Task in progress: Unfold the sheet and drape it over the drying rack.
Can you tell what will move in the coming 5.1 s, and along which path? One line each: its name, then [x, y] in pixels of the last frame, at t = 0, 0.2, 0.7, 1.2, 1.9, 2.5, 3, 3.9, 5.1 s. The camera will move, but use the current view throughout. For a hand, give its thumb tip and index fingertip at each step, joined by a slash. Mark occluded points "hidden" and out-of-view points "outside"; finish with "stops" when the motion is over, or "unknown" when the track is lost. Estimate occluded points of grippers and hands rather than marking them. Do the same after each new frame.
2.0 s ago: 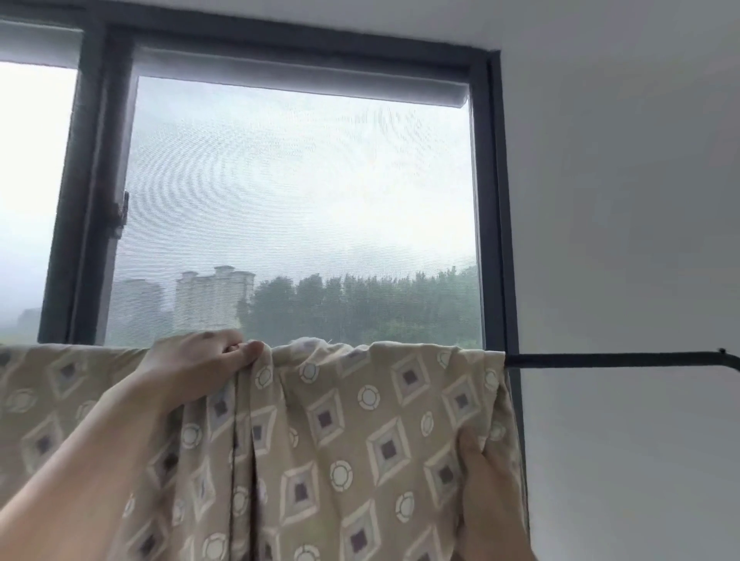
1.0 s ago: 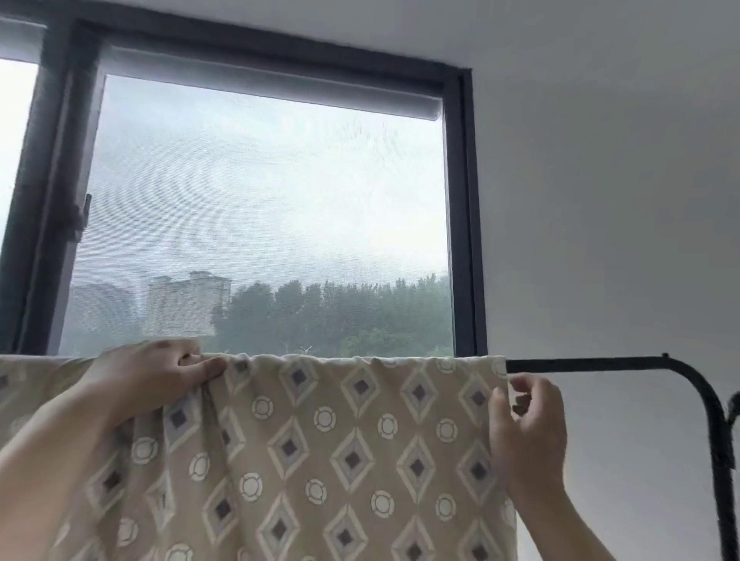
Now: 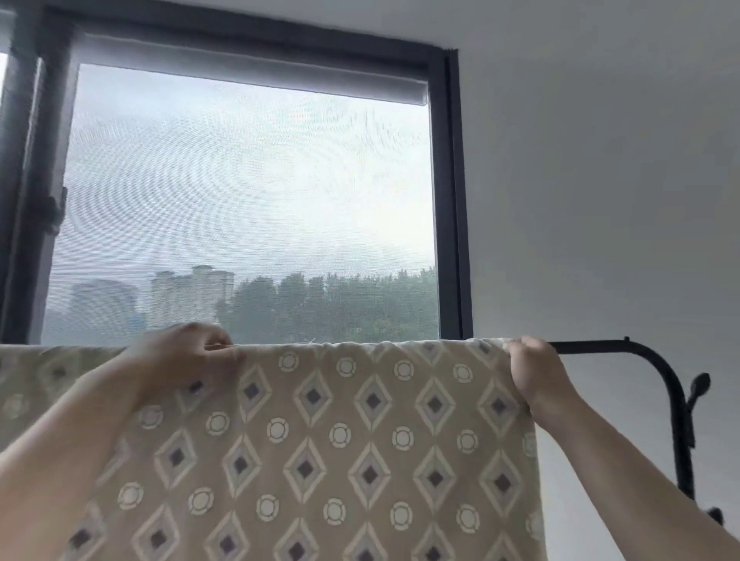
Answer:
beige diamond-patterned sheet: [295, 453] [293, 459] [336, 446] [349, 435] [351, 437] [368, 432] [347, 404] [421, 439] [411, 434]
left hand: [250, 353]/[229, 362] [377, 365]/[362, 356] [393, 338]/[383, 351] [388, 346]/[374, 363] [426, 348]/[404, 361] [452, 352]/[429, 356] [515, 350]/[478, 356] [519, 328]/[497, 344] [394, 374]/[398, 383]
right hand: [509, 345]/[500, 358] [494, 382]/[495, 390] [499, 380]/[497, 393] [488, 323]/[497, 335] [516, 332]/[520, 335] [573, 337]/[568, 361] [573, 328]/[552, 348] [559, 386]/[554, 421] [528, 344]/[530, 337]

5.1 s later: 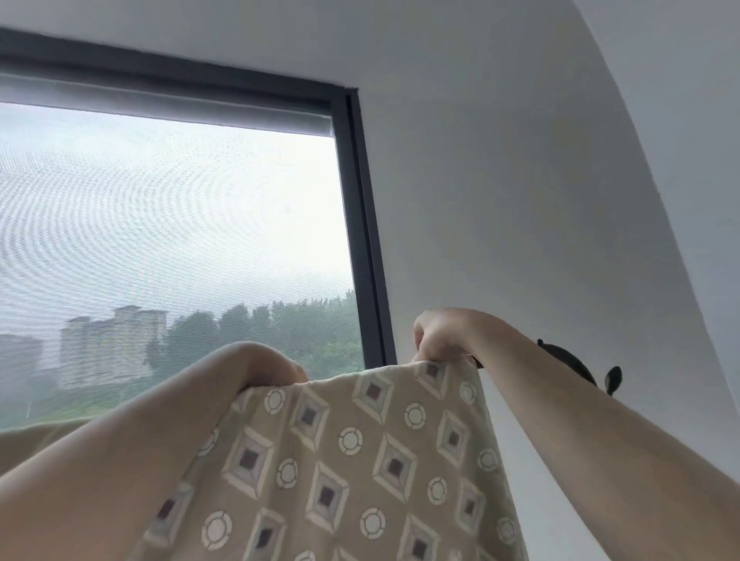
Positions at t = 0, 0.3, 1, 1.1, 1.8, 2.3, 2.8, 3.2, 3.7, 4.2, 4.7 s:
beige diamond-patterned sheet: [312, 474] [321, 477] [313, 472] [319, 470] [253, 487] [256, 473] [291, 476] [281, 484] [281, 488] [292, 485] [294, 483]
left hand: [296, 412]/[300, 421] [294, 411]/[301, 419] [325, 392]/[317, 402] [322, 378]/[294, 394] [247, 403]/[243, 402] [218, 353]/[224, 361] [235, 417]/[232, 431] [241, 407]/[238, 424] [224, 439]/[243, 428] [233, 435]/[246, 420] [231, 433]/[245, 427]
right hand: [417, 364]/[422, 356] [456, 372]/[461, 377] [474, 379]/[459, 400] [470, 350]/[463, 379] [416, 346]/[424, 361] [408, 345]/[415, 362] [429, 362]/[440, 369] [406, 395]/[420, 389] [422, 369]/[426, 377] [473, 431]/[481, 421] [470, 428]/[446, 439]

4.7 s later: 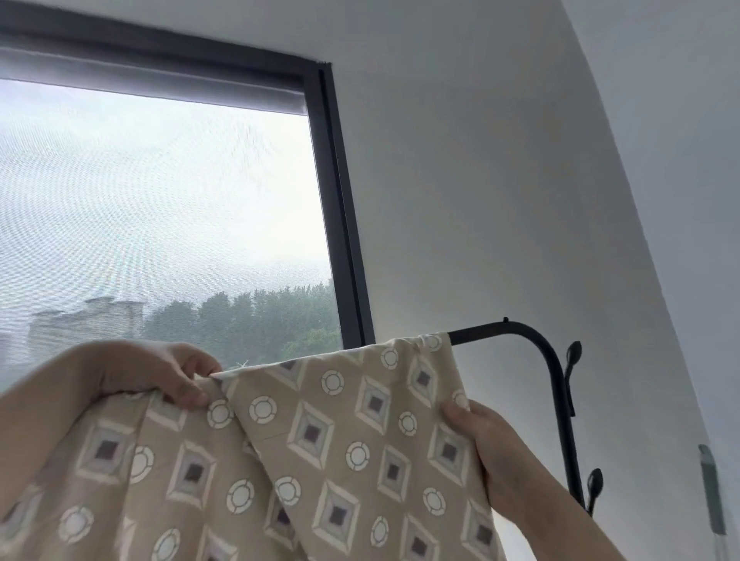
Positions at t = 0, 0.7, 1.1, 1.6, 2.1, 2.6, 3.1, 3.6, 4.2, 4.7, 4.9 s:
beige diamond-patterned sheet: [266, 465] [295, 448] [274, 462] [273, 468] [273, 470] [292, 464] [299, 461] [309, 456] [273, 470] [163, 514] [121, 527]
left hand: [198, 418]/[215, 413] [220, 388]/[215, 395] [184, 415]/[190, 416] [275, 375]/[246, 390] [297, 363]/[267, 379] [290, 398]/[260, 391] [280, 403]/[253, 390] [291, 366]/[263, 389] [282, 369]/[257, 392] [62, 411]/[30, 431] [17, 414]/outside
right hand: [443, 404]/[420, 415] [412, 293]/[425, 300] [375, 338]/[396, 345] [385, 358]/[405, 367] [329, 344]/[359, 369] [414, 325]/[431, 356] [492, 332]/[483, 348] [485, 322]/[483, 321] [360, 344]/[369, 363] [328, 345]/[360, 368] [258, 348]/[291, 379]

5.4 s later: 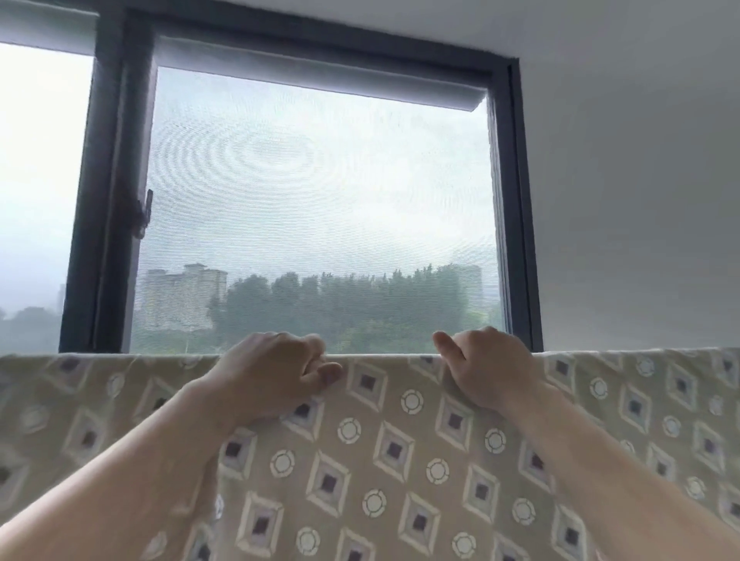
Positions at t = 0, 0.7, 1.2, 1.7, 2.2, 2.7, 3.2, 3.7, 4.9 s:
beige diamond-patterned sheet: [370, 460] [265, 453] [175, 472] [48, 492] outside [18, 495] outside outside outside
left hand: [342, 363]/[304, 367] [146, 346]/[122, 368] [82, 346]/[58, 372] outside outside outside outside outside outside
right hand: [436, 330]/[463, 369] [247, 348]/[261, 348] [190, 370]/[249, 372] [37, 366]/[78, 376] outside/[2, 354] outside outside outside [79, 345]/[99, 373]

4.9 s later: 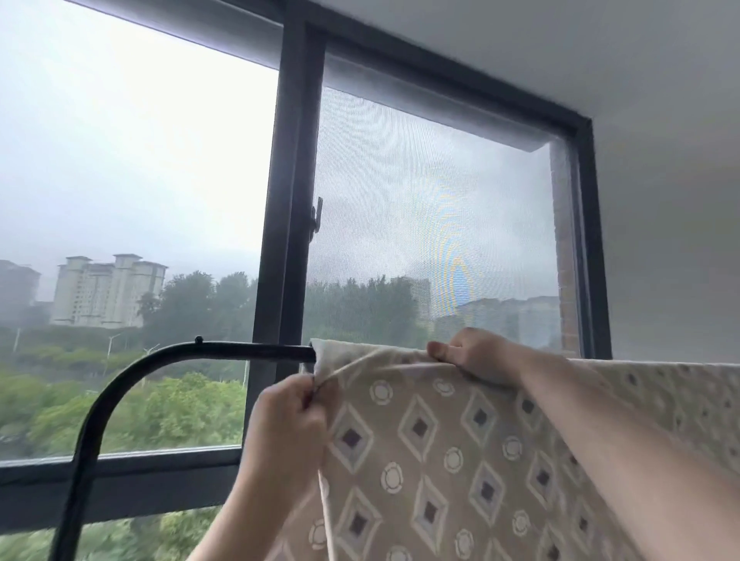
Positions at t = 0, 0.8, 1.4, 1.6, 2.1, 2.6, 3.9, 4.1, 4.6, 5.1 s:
beige diamond-patterned sheet: [497, 463] [503, 473] [502, 477] [504, 479] [497, 476] [491, 472] [511, 481] [509, 485] [514, 483] [533, 463]
left hand: [336, 375]/[325, 418] [293, 347]/[300, 368] [326, 426]/[324, 419] [337, 442]/[329, 463] [293, 364]/[294, 384] [289, 334]/[282, 355] [319, 372]/[288, 365] [294, 375]/[287, 367] [396, 365]/[367, 362] [397, 371]/[377, 369]
right hand: [422, 346]/[463, 370] [429, 339]/[462, 355] [423, 347]/[444, 371] [432, 363]/[437, 361] [435, 350]/[465, 371] [433, 333]/[475, 346] [426, 396]/[457, 376] [423, 391]/[450, 374] [453, 378]/[482, 377] [522, 376]/[557, 375]

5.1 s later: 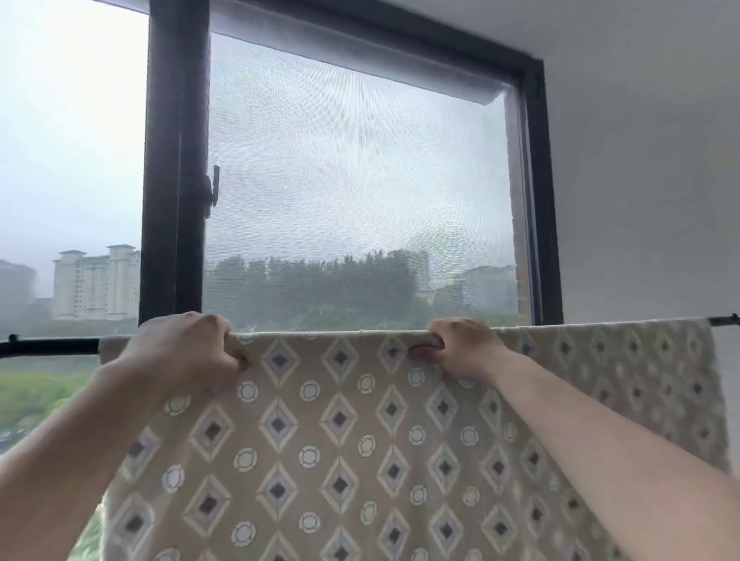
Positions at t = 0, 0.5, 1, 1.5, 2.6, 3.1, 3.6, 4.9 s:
beige diamond-patterned sheet: [399, 445] [460, 437] [510, 418] [556, 390] [616, 397] [655, 390] [656, 383] [676, 381]
left hand: [246, 356]/[223, 355] [409, 341]/[375, 347] [441, 350]/[405, 348] [533, 331]/[518, 332] [588, 347]/[568, 338] [603, 328]/[603, 337] [601, 327]/[609, 343] [626, 311]/[609, 319]
right hand: [406, 350]/[444, 347] [479, 343]/[508, 346] [535, 344]/[567, 344] [561, 337]/[554, 331] outside/[739, 327] [722, 356]/[714, 371] [723, 338]/[701, 341] [736, 308]/[737, 318]

